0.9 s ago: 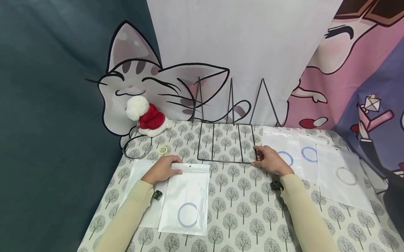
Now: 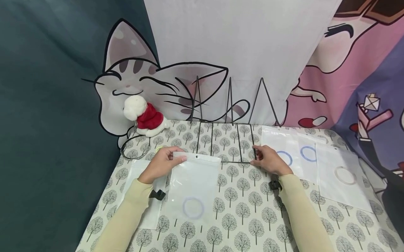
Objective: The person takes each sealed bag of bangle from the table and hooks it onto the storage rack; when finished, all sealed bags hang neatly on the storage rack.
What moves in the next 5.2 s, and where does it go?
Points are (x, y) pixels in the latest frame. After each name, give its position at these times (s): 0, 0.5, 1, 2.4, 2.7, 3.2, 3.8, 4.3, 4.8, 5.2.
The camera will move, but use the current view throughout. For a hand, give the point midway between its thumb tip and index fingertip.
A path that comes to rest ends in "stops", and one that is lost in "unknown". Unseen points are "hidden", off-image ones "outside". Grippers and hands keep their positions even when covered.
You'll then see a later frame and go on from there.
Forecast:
sealed bag with purple bangle: (193, 188) (197, 165) (194, 146) (197, 129) (198, 120) (201, 106) (196, 105) stops
left hand: (186, 158) (183, 148) (176, 127) (181, 110) (183, 100) (186, 87) (173, 92) (160, 122) (157, 146) (146, 159)

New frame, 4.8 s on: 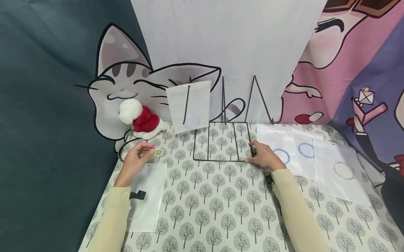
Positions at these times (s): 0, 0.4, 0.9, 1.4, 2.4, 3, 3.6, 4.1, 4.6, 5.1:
sealed bag with white bangle: (143, 199) (143, 199) (143, 199) (136, 194) (144, 196) (165, 186) (191, 163) (211, 149) (222, 144) (223, 134)
left hand: (152, 148) (143, 162) (135, 171) (132, 173) (136, 171) (148, 168) (174, 150) (194, 134) (204, 128) (205, 119)

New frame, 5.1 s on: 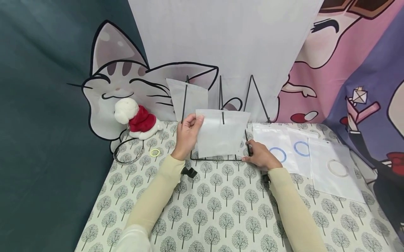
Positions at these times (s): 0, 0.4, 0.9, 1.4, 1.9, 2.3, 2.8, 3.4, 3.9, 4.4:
sealed bag with white bangle: (222, 133) (223, 124) (220, 115) stops
left hand: (203, 118) (204, 107) (205, 99) (201, 105) (198, 130) (197, 149) stops
right hand: (244, 151) (244, 151) (245, 151) (244, 151) (244, 151) (244, 151) (244, 150) (265, 134) (282, 127) (278, 132)

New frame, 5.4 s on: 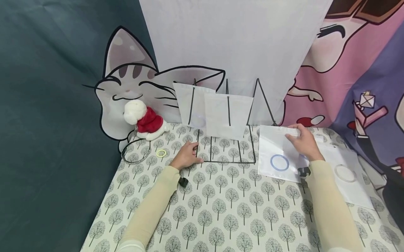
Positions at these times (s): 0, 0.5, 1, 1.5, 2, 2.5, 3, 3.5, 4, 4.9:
sealed bag with blue bangle: (279, 152) (277, 150) (275, 146) (275, 146) (273, 138) (265, 130) (259, 115) (257, 110) (262, 109) (262, 109)
right hand: (289, 130) (292, 130) (292, 131) (292, 129) (289, 120) (283, 107) (278, 94) (281, 93) (304, 113) (332, 145)

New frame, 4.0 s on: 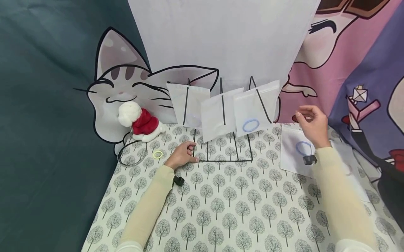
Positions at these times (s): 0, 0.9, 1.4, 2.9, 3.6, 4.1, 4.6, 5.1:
sealed bag with beige bangle: (349, 168) (349, 168) (327, 172) (302, 162) (289, 151) (272, 158) (241, 149) (224, 144)
right hand: (299, 109) (327, 140) (327, 148) (321, 139) (309, 143) (291, 140) (256, 133) (236, 128)

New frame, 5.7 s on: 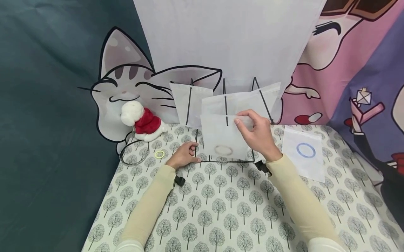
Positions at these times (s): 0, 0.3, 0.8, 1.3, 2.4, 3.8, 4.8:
sealed bag with beige bangle: (226, 137) (225, 129) (223, 124) stops
sealed bag with blue bangle: (304, 153) (304, 153) (304, 153) (304, 153) (304, 153) (295, 157) (291, 161)
right hand: (236, 118) (236, 110) (239, 105) (260, 115) (308, 133) (305, 135) (299, 137)

